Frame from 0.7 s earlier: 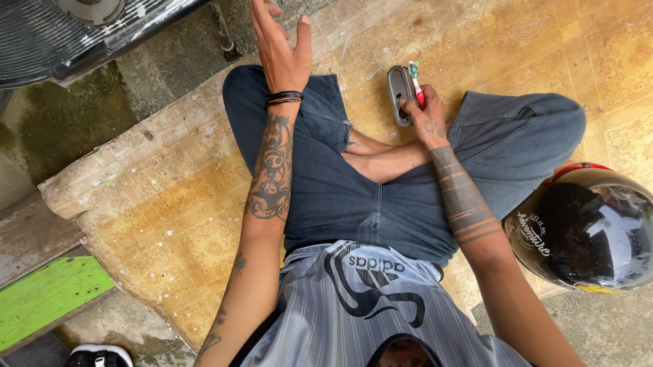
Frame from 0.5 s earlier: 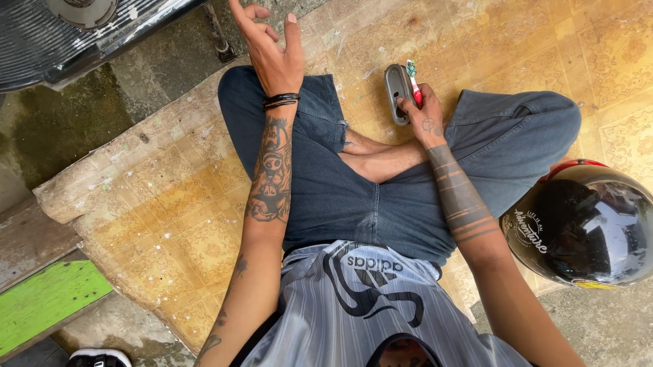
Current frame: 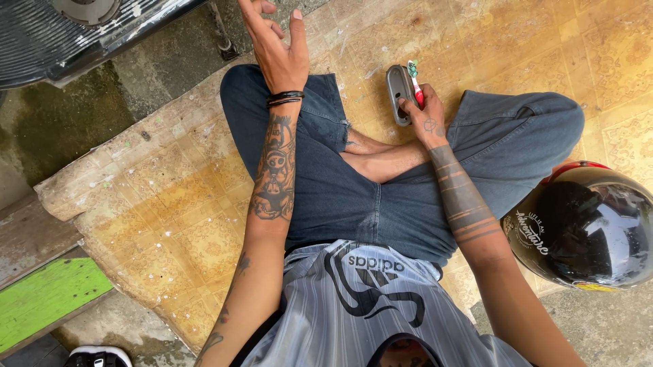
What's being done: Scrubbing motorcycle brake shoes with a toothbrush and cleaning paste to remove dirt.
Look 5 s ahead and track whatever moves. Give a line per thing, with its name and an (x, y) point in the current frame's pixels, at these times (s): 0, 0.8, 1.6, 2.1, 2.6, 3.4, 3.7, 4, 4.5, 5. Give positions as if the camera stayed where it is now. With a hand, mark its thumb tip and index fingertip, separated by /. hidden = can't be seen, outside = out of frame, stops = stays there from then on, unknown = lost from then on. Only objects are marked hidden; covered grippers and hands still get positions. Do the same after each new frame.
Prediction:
gray oblong metal brake part: (400, 94) (401, 93) (403, 91) (379, 96) (375, 90) (371, 90) (370, 91) (369, 92) stops
red and white toothbrush: (417, 89) (418, 89) (420, 87) (402, 86) (402, 89) (410, 80) (411, 80) (410, 82) (400, 93) (394, 103)
left hand: (297, 14)/outside (299, 11)/outside (372, 75)/(373, 86) (378, 74)/(384, 84) (370, 75)/(379, 81) (363, 72)/(373, 81) (363, 72)/(374, 83) (361, 70)/(375, 86) (360, 66)/(374, 83) (357, 64)/(373, 77)
right hand: (403, 101)/(415, 103) (403, 101)/(416, 104) (400, 100)/(411, 96) (408, 92)/(396, 93) (401, 94)/(403, 87) (402, 91)/(404, 86) (401, 92)/(404, 89) (400, 91)/(403, 90) (398, 97)/(403, 92) (395, 106)/(399, 102)

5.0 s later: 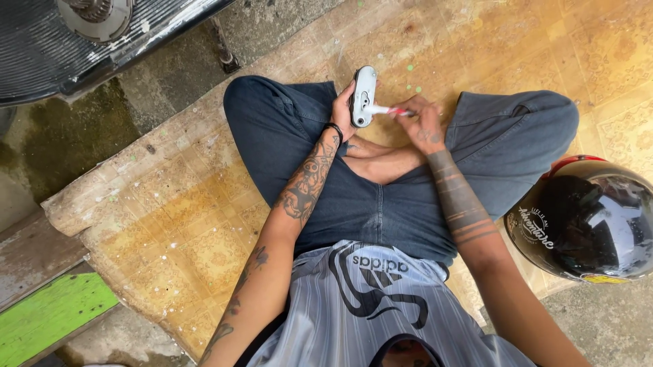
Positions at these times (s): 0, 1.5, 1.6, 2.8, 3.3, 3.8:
red and white toothbrush: (392, 110) (387, 117) (394, 108) (389, 113) (403, 100) (400, 101)
right hand: (393, 113)/(396, 109) (388, 115)/(392, 109) (389, 113)/(393, 108) (394, 113)/(397, 108) (400, 105)/(404, 101) (398, 103)/(405, 94)

